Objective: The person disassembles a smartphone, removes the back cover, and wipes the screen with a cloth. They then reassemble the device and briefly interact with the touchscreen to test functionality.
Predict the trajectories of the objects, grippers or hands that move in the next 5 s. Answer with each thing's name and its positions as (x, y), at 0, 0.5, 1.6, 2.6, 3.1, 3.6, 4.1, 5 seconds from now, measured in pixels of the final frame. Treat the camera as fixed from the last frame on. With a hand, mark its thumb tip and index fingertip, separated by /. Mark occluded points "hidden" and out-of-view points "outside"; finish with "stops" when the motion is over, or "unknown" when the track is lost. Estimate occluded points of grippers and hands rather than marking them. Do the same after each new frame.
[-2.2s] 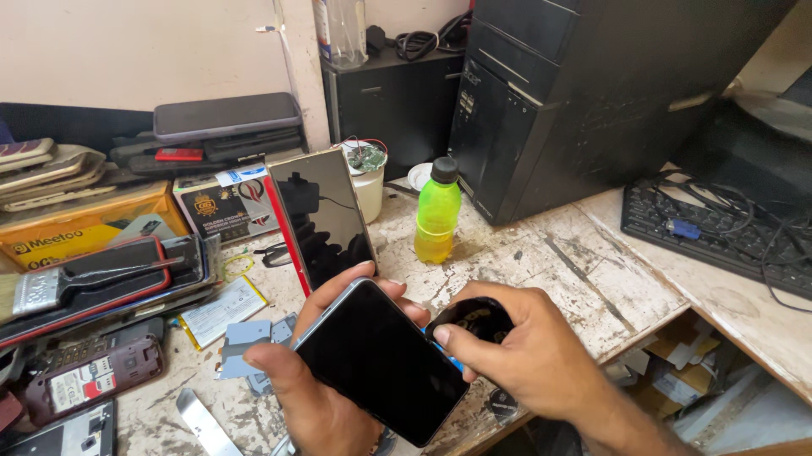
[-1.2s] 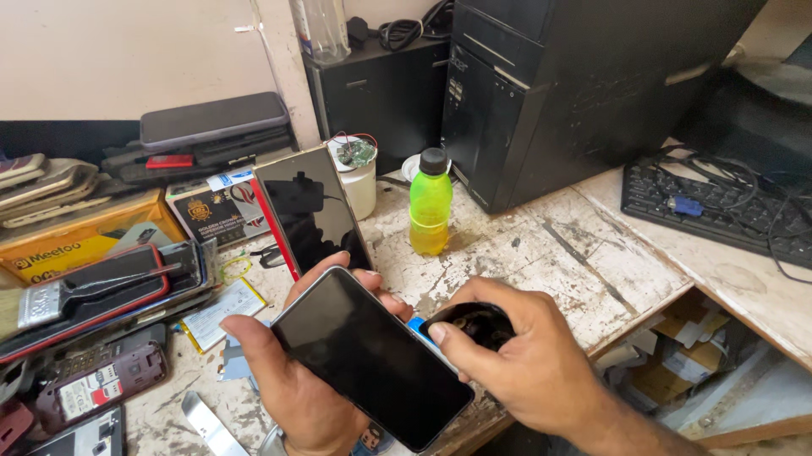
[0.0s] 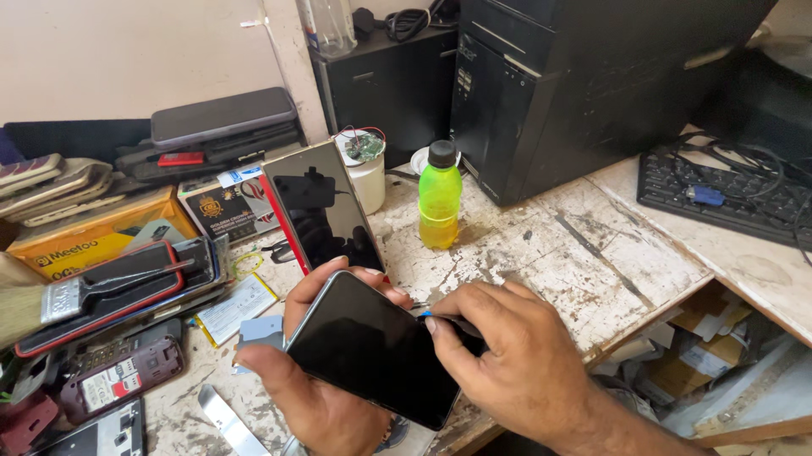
silver flip smartphone: (376, 350) (375, 350) (319, 325) (356, 412) (400, 408) (404, 422) (433, 446) outside
black anti-static screen protector backing sheet: (464, 334) (465, 323) (517, 287) (545, 287) stops
left hand: (233, 356)/(339, 268) (235, 348)/(339, 266) (156, 315)/(262, 237) outside/(261, 362) (362, 440)/(279, 377) outside/(284, 373) outside/(321, 364) outside/(378, 368)
right hand: (436, 330)/(441, 315) (436, 325)/(445, 313) (509, 299)/(499, 272) outside/(456, 392) (505, 438)/(484, 392) outside/(495, 421) (540, 455)/(514, 404) (573, 438)/(518, 447)

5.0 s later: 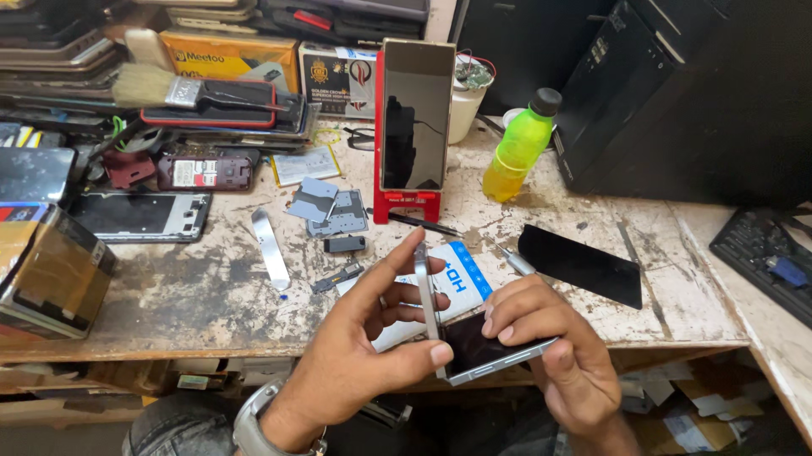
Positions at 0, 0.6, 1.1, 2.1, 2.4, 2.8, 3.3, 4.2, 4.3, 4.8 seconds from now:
silver flip smartphone: (454, 342) (484, 355) (468, 338) (446, 333) (421, 317) (452, 306) (408, 302) (395, 301) (397, 303) (411, 310)
black anti-static screen protector backing sheet: (580, 266) (580, 266) (580, 266) (580, 266) (580, 266) (580, 266) (580, 266) (627, 319) (635, 306) (648, 310)
left hand: (440, 353)/(417, 233) (466, 389)/(462, 264) (452, 346)/(421, 241) (472, 369)/(437, 262) (424, 334)/(443, 301) (304, 289)/(423, 280) (371, 271)/(382, 246) (410, 285)/(387, 239) (409, 287)/(380, 240) (423, 301)/(384, 268)
right hand: (562, 343)/(506, 341) (562, 337)/(512, 353) (497, 372)/(523, 329) (449, 375)/(491, 365) (469, 411)/(501, 349) (503, 318)/(512, 318) (466, 401)/(466, 341) (649, 350)/(649, 313) (683, 332)/(679, 317) (532, 328)/(515, 310)

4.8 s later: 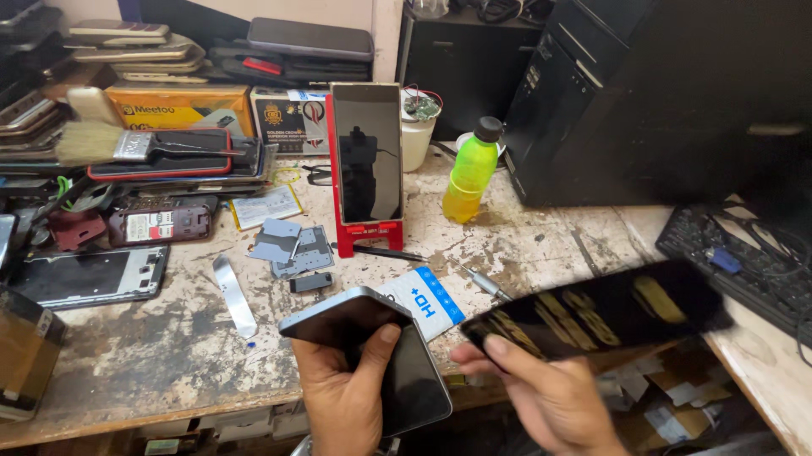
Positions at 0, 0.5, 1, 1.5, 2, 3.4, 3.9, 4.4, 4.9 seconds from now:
silver flip smartphone: (381, 342) (391, 344) (397, 344) (397, 342) (402, 342) (393, 337) (353, 340) (351, 344) (394, 348)
black anti-static screen protector backing sheet: (596, 313) (535, 301) (530, 324) (515, 341) (480, 348) (511, 289) (638, 247) (556, 264) (554, 267)
left hand: (391, 331)/(349, 303) (397, 336)/(359, 314) (402, 334)/(366, 323) (402, 332)/(371, 322) (402, 330)/(376, 326) (395, 329)/(368, 319) (351, 323)/(341, 287) (350, 318)/(355, 295) (387, 332)/(369, 289)
right hand: (498, 344)/(481, 328) (444, 333)/(441, 319) (436, 330)/(437, 322) (435, 329)/(434, 323) (434, 334)/(441, 318) (426, 320)/(428, 329) (561, 279)/(568, 279) (561, 281)/(632, 243) (472, 366)/(428, 355)

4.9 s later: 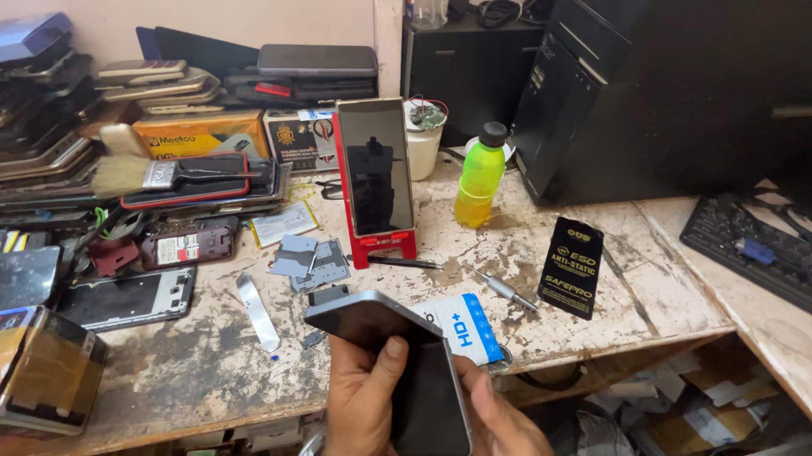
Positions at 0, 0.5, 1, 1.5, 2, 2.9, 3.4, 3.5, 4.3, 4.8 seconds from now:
silver flip smartphone: (409, 357) (454, 390) (468, 390) (451, 376) (411, 351) (429, 338) (427, 336) (428, 335) (430, 335) (441, 343)
left hand: (398, 343)/(380, 301) (442, 427)/(450, 363) (445, 415)/(466, 363) (370, 392)/(407, 352) (418, 338)/(364, 281) (456, 351)/(379, 268) (454, 354)/(380, 266) (453, 355)/(382, 271) (454, 356)/(386, 269) (473, 350)/(382, 269)
right hand: (490, 373)/(446, 362) (509, 350)/(460, 340) (522, 362)/(461, 338) (502, 362)/(438, 348) (452, 411)/(424, 361) (492, 393)/(481, 353) (483, 398)/(481, 350) (484, 399)/(478, 352) (486, 394)/(479, 351) (506, 366)/(481, 342)

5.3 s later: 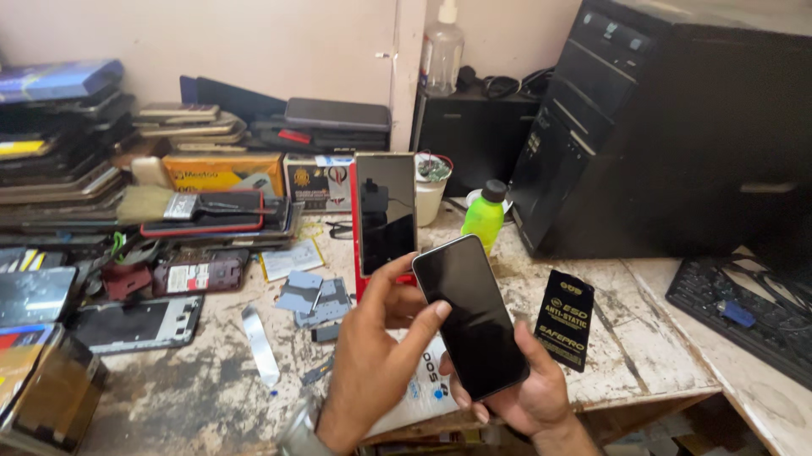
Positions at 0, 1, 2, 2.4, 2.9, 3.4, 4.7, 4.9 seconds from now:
silver flip smartphone: (471, 317) (461, 291) (413, 244) (419, 247) (414, 254) (414, 257) (412, 249) (414, 250)
left hand: (443, 309)/(417, 260) (414, 228)/(403, 251) (375, 205)/(380, 174) (372, 208)/(382, 175) (389, 209)/(381, 185) (387, 211)/(381, 181) (382, 203)/(371, 187) (379, 201)/(374, 183)
right hand: (529, 319)/(452, 326) (513, 299)/(446, 292) (455, 245)/(398, 264) (459, 257)/(408, 266) (459, 262)/(421, 270) (459, 264)/(423, 272) (453, 261)/(414, 259) (454, 261)/(417, 260)

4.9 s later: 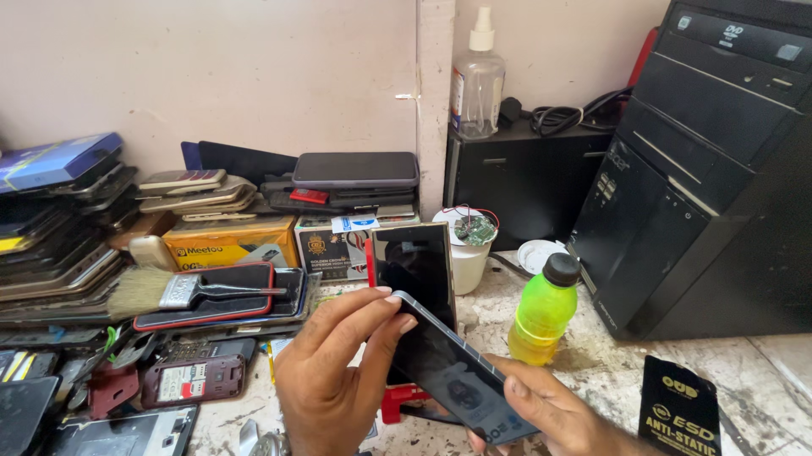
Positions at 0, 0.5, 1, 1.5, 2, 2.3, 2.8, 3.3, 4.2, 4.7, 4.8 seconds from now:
silver flip smartphone: (454, 370) (457, 380) (457, 383) (463, 349) (461, 366) (460, 366) (458, 365) (460, 373) stops
left hand: (400, 319)/(390, 298) (388, 313)/(384, 299) (384, 318)/(382, 303) (380, 321)/(362, 292) (426, 341)/(403, 289) (421, 332)/(400, 298) (414, 325)/(402, 305) (417, 324)/(407, 306) (447, 362)/(417, 322) (457, 369)/(405, 310) (468, 391)/(404, 300)
right hand: (512, 373)/(462, 359) (513, 379)/(471, 373) (513, 382)/(475, 373) (537, 358)/(499, 345) (534, 362)/(472, 361) (530, 362)/(466, 358) (526, 366)/(456, 375) (533, 365)/(452, 364) (524, 358)/(448, 373) (524, 372)/(457, 360) (516, 377)/(454, 362)

